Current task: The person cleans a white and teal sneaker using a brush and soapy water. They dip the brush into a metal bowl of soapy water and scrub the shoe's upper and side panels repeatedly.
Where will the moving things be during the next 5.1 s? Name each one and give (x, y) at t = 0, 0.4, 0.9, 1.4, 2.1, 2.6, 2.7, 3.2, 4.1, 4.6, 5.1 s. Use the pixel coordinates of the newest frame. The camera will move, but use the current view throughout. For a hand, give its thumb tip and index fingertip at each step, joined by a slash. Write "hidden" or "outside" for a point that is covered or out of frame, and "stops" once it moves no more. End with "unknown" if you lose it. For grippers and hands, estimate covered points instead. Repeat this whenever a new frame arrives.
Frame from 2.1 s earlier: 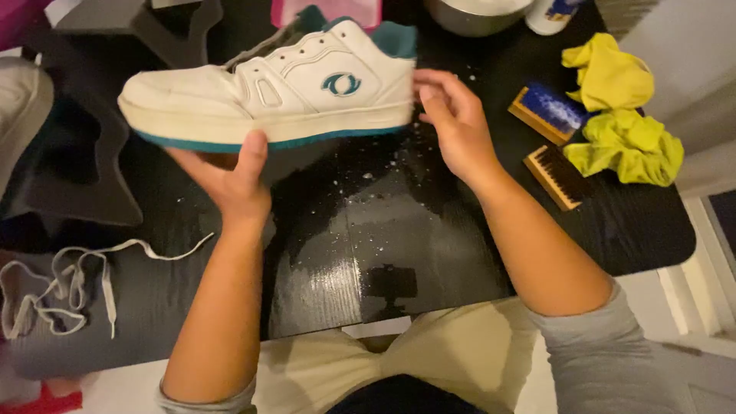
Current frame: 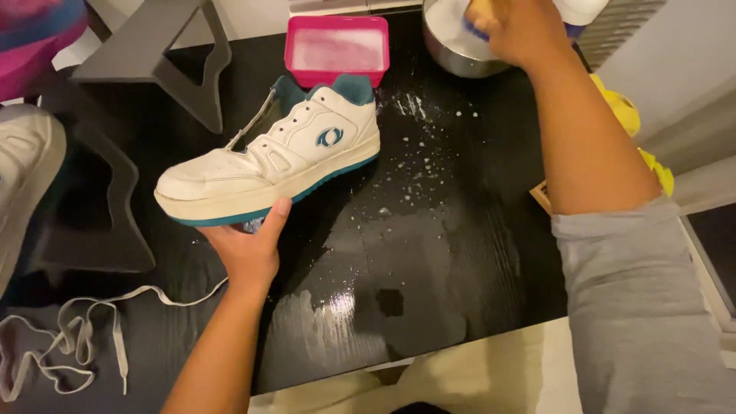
white and teal sneaker without laces: (276, 155) (274, 158) (274, 161) (276, 170) (270, 171) (267, 176) (266, 176) (269, 177) (280, 166) stops
wooden brush with blue bristles: (483, 18) (472, 23) (472, 25) (451, 17) (476, 12) outside outside outside (359, 2) (333, 31) (331, 39)
left hand: (282, 200)/(208, 182) (284, 204)/(222, 183) (288, 205)/(234, 182) (284, 209)/(236, 185) (279, 203)/(182, 181) (273, 213)/(185, 187) (271, 213)/(184, 185) (277, 219)/(212, 188) (292, 208)/(187, 173) stops
right hand: (477, 32)/(492, 17) (461, 25)/(490, 17) (459, 27)/(489, 3) (444, 26)/outside (455, 25)/outside outside outside (464, 5)/outside (362, 25)/outside (349, 46)/(344, 31) (342, 54)/(343, 31)

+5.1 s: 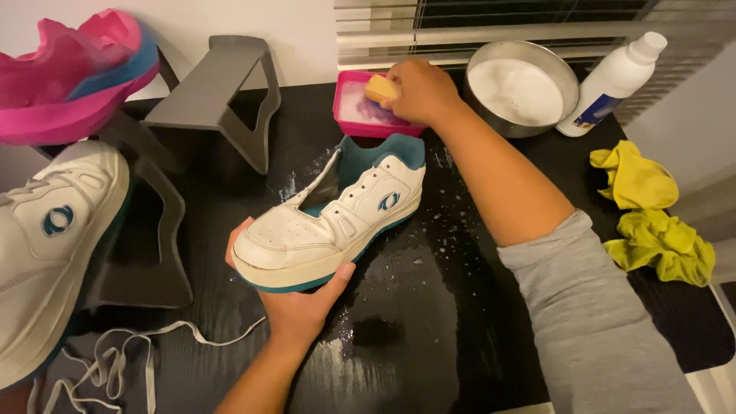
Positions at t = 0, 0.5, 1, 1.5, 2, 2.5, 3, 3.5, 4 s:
white and teal sneaker without laces: (333, 219) (333, 215) (332, 217) (333, 216) (333, 216) (333, 212) (335, 213) (327, 208) (368, 234)
wooden brush with blue bristles: (382, 94) (383, 95) (380, 82) (398, 71) (407, 67) (413, 59) (413, 59) (454, 114) (453, 163)
left hand: (346, 261)/(250, 226) (345, 261)/(248, 226) (346, 260)/(248, 225) (343, 258)/(250, 225) (343, 258)/(250, 223) (343, 257)/(249, 223) (346, 262)/(249, 223) (336, 257)/(237, 218) (390, 309)/(335, 279)
right hand: (388, 107)/(391, 86) (385, 107)/(389, 93) (376, 92)/(382, 63) (388, 84)/(405, 64) (398, 74)/(410, 49) (407, 71)/(419, 43) (413, 61)/(425, 48) (468, 109)/(452, 88) (460, 169)/(462, 125)

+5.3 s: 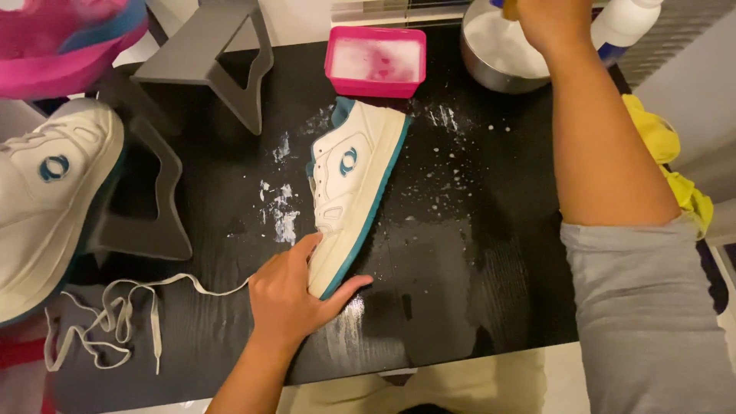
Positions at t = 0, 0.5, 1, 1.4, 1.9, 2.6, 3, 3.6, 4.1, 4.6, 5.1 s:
wooden brush with blue bristles: hidden hidden (397, 32) (413, 75) (369, 192) (371, 202) (372, 205) (396, 158) (383, 186) (397, 151) (371, 216)
left hand: (369, 280)/(316, 241) (367, 279)/(312, 240) (367, 279)/(320, 235) (366, 280)/(325, 232) (371, 267)/(338, 185) (360, 268)/(339, 164) (360, 266)/(346, 165) (358, 268)/(349, 178) stops

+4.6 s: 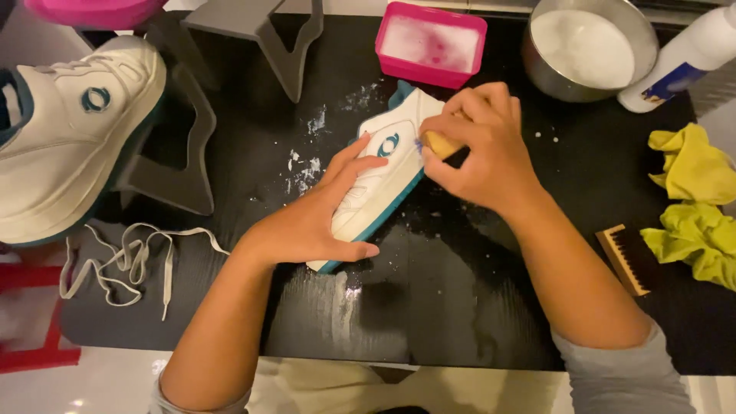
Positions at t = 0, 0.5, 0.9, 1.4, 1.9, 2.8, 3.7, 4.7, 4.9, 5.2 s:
wooden brush with blue bristles: (439, 141) (402, 205) (397, 205) (426, 163) (433, 164) (442, 135) (417, 187) (454, 139) (453, 129) (435, 152)
right hand: (419, 160)/(413, 142) (394, 209)/(383, 197) (392, 208)/(379, 197) (403, 173)/(392, 159) (415, 171)/(407, 159) (424, 147)/(418, 135) (404, 187)/(400, 180) (432, 149)/(428, 141) (435, 141)/(435, 130) (420, 159)/(418, 148)

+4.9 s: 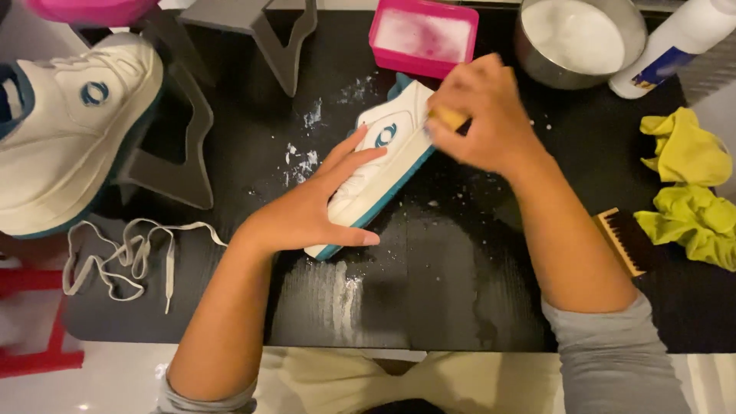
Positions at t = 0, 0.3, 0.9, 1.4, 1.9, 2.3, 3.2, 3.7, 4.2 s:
wooden brush with blue bristles: (447, 116) (430, 139) (438, 137) (422, 154) (443, 159) (450, 148) (459, 140) (437, 167) (449, 140)
left hand: (374, 245)/(385, 154) (375, 246)/(388, 153) (373, 249)/(387, 153) (375, 249)/(385, 146) (378, 251)/(382, 142) (380, 253)/(387, 145) stops
right hand: (430, 129)/(430, 118) (415, 147)/(414, 136) (419, 143)/(417, 132) (410, 155)/(409, 143) (411, 167)/(439, 116) (417, 166)/(439, 108) (422, 165)/(432, 126) (416, 188)/(423, 140) (422, 166)/(435, 125)

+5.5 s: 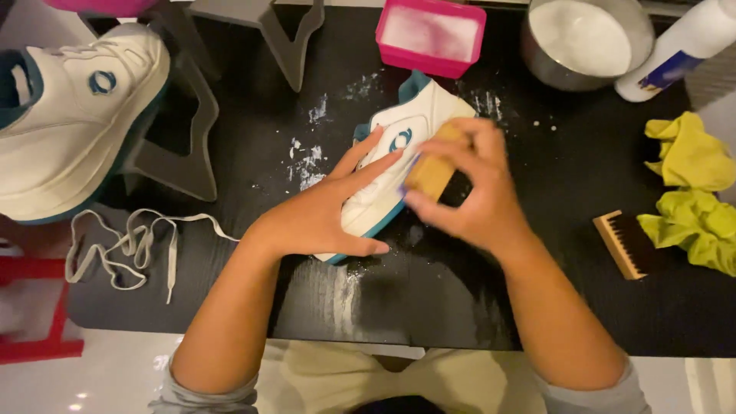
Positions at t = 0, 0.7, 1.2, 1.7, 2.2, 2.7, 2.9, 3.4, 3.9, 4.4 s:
wooden brush with blue bristles: (435, 164) (432, 172) (457, 153) (410, 203) (442, 162) (442, 177) (445, 162) (454, 164) (440, 170) (471, 148)
right hand: (416, 190)/(425, 148) (409, 197)/(417, 153) (421, 183)/(437, 140) (389, 224)/(401, 178) (411, 185)/(431, 153) (413, 201)/(428, 161) (415, 184)/(434, 150) (422, 185)/(441, 149) (415, 195)/(429, 158) (435, 176)/(454, 141)

